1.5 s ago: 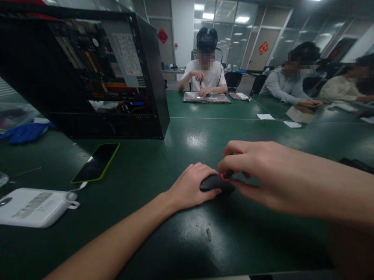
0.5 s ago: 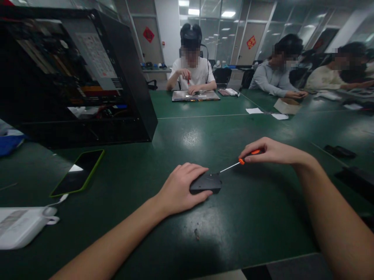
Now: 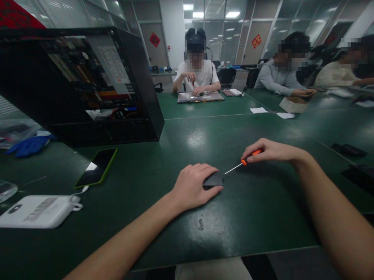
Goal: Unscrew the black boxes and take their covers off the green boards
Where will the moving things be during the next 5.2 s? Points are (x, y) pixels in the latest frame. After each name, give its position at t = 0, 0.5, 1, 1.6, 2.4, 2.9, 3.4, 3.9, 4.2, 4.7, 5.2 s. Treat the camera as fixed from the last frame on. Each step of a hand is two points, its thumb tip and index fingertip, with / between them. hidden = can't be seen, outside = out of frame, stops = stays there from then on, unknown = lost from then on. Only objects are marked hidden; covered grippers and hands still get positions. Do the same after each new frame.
orange and black screwdriver: (244, 162) (240, 162) (223, 169) (222, 164) (219, 166) (214, 168) (213, 171) (215, 168) (220, 154) (214, 159) (219, 175)
black box with green board: (212, 184) (212, 183) (208, 184) (204, 180) (200, 171) (200, 170) (199, 171) (196, 170) stops
flat black box cover: (212, 179) (211, 179) (208, 179) (203, 175) (198, 166) (198, 165) (199, 165) (189, 152) (181, 154) (187, 160) (185, 161)
left hand: (223, 189)/(219, 174) (222, 188)/(220, 175) (216, 190)/(217, 175) (208, 186)/(208, 172) (201, 173)/(200, 161) (203, 173)/(200, 160) (203, 173)/(201, 159) (190, 153)/(191, 151) (179, 147)/(183, 151) (184, 157)/(186, 158) (179, 156)/(179, 158)
right hand: (248, 163)/(241, 163) (245, 163)/(238, 162) (223, 174)/(218, 174) (220, 171)/(216, 169) (218, 170)/(216, 172) (212, 173)/(220, 177) (210, 177)/(217, 179) (213, 173)/(222, 175) (219, 160)/(222, 161) (217, 163)/(214, 159) (206, 171)/(201, 154)

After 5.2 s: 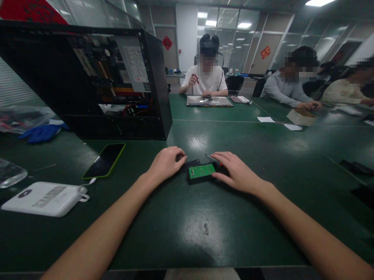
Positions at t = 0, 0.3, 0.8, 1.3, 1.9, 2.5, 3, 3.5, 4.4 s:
black box with green board: (202, 173) (202, 173) (204, 176) (205, 176) (205, 176) (216, 163) (327, 155) (328, 166) (328, 166)
flat black box cover: (192, 163) (192, 163) (194, 162) (205, 162) (208, 158) (188, 141) (199, 145) (205, 149) (272, 155)
left hand: (186, 158)/(186, 159) (185, 163)/(184, 163) (188, 158)/(190, 159) (199, 159)/(201, 159) (201, 159)/(201, 161) (180, 140)/(177, 146) (191, 146)/(188, 150) (198, 151)/(195, 156) (208, 167)/(210, 169)
right hand: (214, 175)/(210, 157) (210, 182)/(203, 163) (206, 188)/(204, 169) (215, 163)/(212, 151) (218, 161)/(214, 152) (219, 170)/(216, 157) (328, 154)/(338, 156) (320, 153)/(330, 149) (274, 162)/(267, 152)

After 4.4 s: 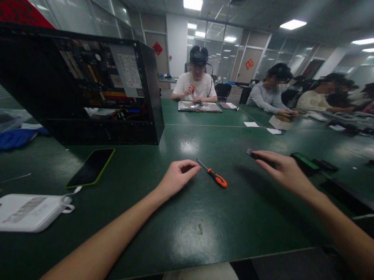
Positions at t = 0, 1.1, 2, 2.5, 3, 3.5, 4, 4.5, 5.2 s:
flat black box cover: (257, 156) (303, 158) (303, 159) (304, 160) (304, 160) (300, 159) (310, 161) stops
black box with cover: hidden hidden hidden hidden hidden hidden hidden (350, 194) (210, 177)
left hand: (201, 169)/(202, 171) (200, 168)/(200, 170) (200, 168)/(199, 170) (199, 167)/(199, 170) (200, 168)/(200, 170) (200, 168)/(199, 170) (200, 169)/(200, 171) (202, 170)/(202, 173) (205, 178)/(205, 161)
right hand: (259, 162)/(252, 153) (301, 157)/(301, 156) (302, 158)/(300, 156) (310, 165)/(311, 163) (312, 167)/(310, 164) (302, 160)/(298, 157) (310, 159)/(308, 158) (344, 195)/(349, 187) (218, 187)/(215, 176)

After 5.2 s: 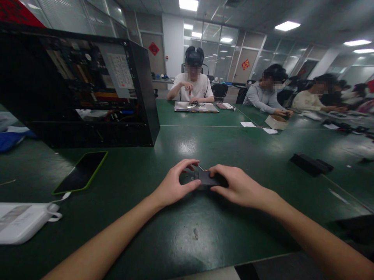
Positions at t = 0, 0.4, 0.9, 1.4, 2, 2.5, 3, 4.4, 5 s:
orange and black screwdriver: (203, 170) (203, 170) (210, 164) (226, 152) (218, 152) (210, 150) (217, 153) (210, 141) (213, 139)
black box with cover: (205, 180) (195, 180) (195, 181) (197, 183) stops
left hand: (199, 182)/(200, 164) (197, 184)/(201, 172) (199, 187)/(202, 176) (200, 188)/(206, 177) (201, 190)/(207, 178) (200, 190)/(206, 178) (197, 194)/(201, 179) (200, 191)/(202, 180) (199, 191)/(201, 179)
right hand: (213, 190)/(210, 179) (203, 192)/(197, 175) (216, 174)/(213, 172) (235, 155)/(235, 144) (225, 155)/(224, 145) (209, 163)/(211, 166) (208, 159)/(205, 158) (204, 173)/(194, 175) (201, 165)/(197, 170)

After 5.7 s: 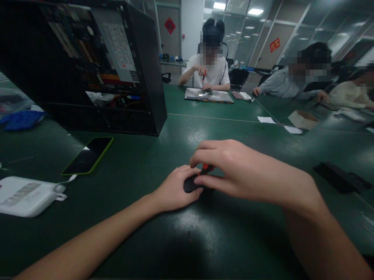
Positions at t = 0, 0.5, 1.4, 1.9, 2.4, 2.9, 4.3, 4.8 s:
orange and black screwdriver: (204, 170) (205, 170) (245, 168) (248, 173) (244, 175) (234, 181) (244, 184) (242, 184)
left hand: (201, 189)/(205, 179) (201, 190)/(204, 180) (201, 194)/(205, 180) (209, 195)/(210, 181) stops
right hand: (201, 177)/(198, 177) (201, 173)/(199, 178) (246, 168)/(242, 171) (249, 175)/(245, 175) (244, 182)/(240, 178) (236, 186)/(243, 181) (237, 190)/(245, 191) (234, 189)/(241, 192)

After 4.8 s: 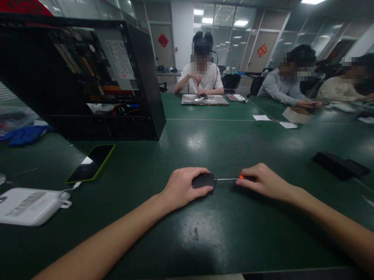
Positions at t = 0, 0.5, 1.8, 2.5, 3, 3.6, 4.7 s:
orange and black screwdriver: (243, 178) (239, 176) (230, 181) (234, 179) (234, 180) (226, 184) (231, 186)
left hand: (211, 189)/(210, 176) (212, 192)/(211, 177) (207, 184)/(207, 167) (203, 186)/(203, 170) (204, 186)/(204, 170) (205, 188)/(205, 170) (207, 189)/(209, 171)
right hand: (235, 183)/(243, 187) (233, 183)/(240, 182) (227, 187)/(228, 183) (230, 184)/(230, 183) (232, 184)/(233, 182) (222, 192)/(224, 189) (229, 191)/(230, 185)

